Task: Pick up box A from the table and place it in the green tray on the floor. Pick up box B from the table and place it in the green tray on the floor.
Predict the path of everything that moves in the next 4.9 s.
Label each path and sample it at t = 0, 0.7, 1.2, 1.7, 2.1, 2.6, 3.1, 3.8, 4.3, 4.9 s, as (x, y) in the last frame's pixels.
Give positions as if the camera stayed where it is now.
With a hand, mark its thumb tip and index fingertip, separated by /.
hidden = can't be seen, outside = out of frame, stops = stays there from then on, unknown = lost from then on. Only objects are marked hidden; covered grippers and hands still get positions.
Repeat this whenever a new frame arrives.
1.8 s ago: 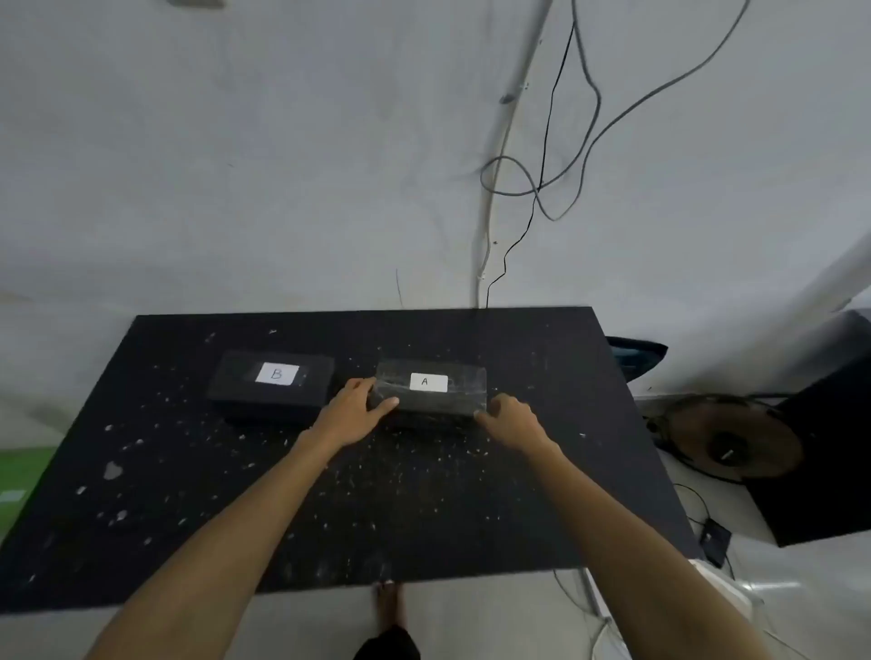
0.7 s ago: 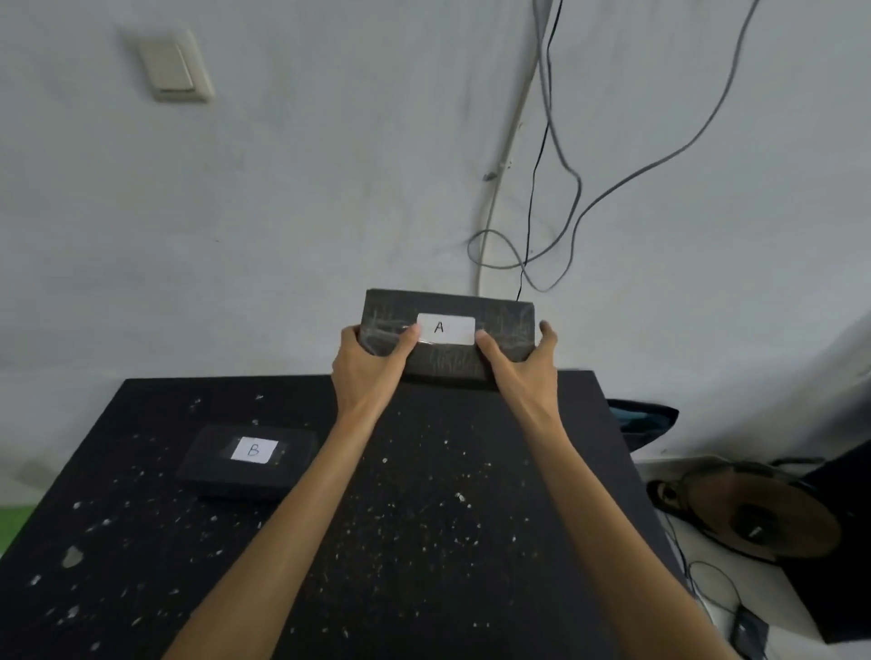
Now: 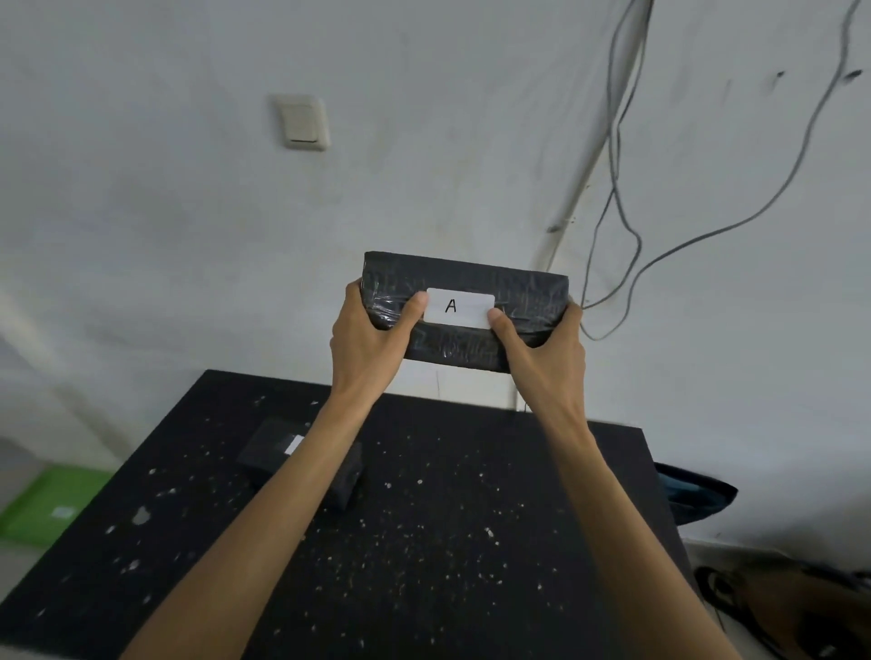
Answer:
black box labeled A: (461, 310) (179, 429) outside outside outside (62, 464) (161, 487) (159, 485) (148, 481) (148, 481)
left hand: (423, 295)/(385, 283) (110, 428)/(91, 429) outside outside outside (43, 463)/(42, 457) (144, 487)/(144, 482) (140, 486)/(137, 478) (70, 456)/(76, 451) (24, 438)/(49, 428)
right hand: (495, 311)/(545, 300) (213, 421)/(269, 396) outside outside outside (79, 462)/(109, 459) (174, 487)/(194, 486) (172, 485)/(195, 483) (107, 444)/(125, 448) (43, 441)/(75, 440)

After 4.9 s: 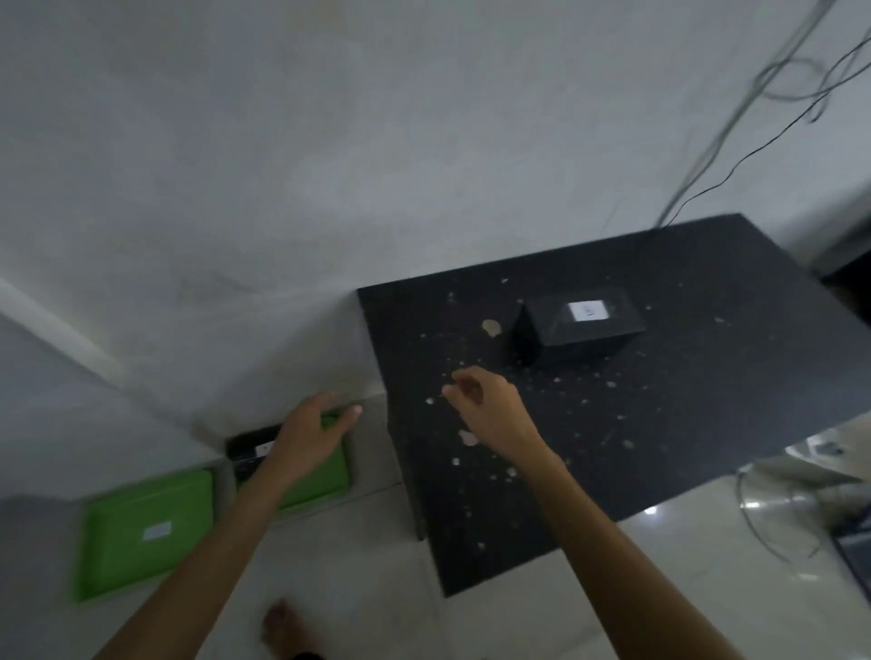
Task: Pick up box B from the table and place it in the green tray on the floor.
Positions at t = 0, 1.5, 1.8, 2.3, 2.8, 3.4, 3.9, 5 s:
black box labeled B: (578, 324) (576, 323) (605, 275) (807, 8) outside (661, 91) (294, 434) outside
left hand: (355, 412)/(336, 399) (579, 320)/(539, 330) (630, 262)/(562, 292) outside outside (722, 55)/(618, 63) (272, 509)/(82, 571) outside
right hand: (444, 391)/(450, 381) (623, 310)/(630, 312) (657, 254)/(666, 257) outside outside (767, 86)/(760, 16) (373, 410)/(370, 308) outside/(33, 489)

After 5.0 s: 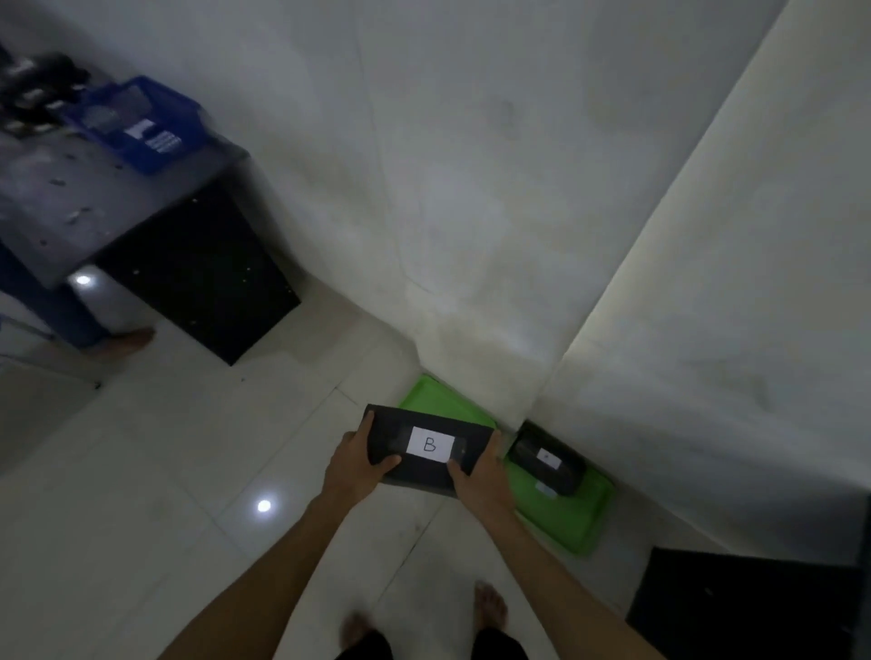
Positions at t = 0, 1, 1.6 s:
black box labeled B: (429, 449) (433, 405) (433, 400)
left hand: (400, 459)/(366, 412) (412, 416)/(413, 380) (416, 404)/(415, 378)
right hand: (449, 459)/(501, 429) (434, 420)/(466, 412) (440, 415)/(461, 405)

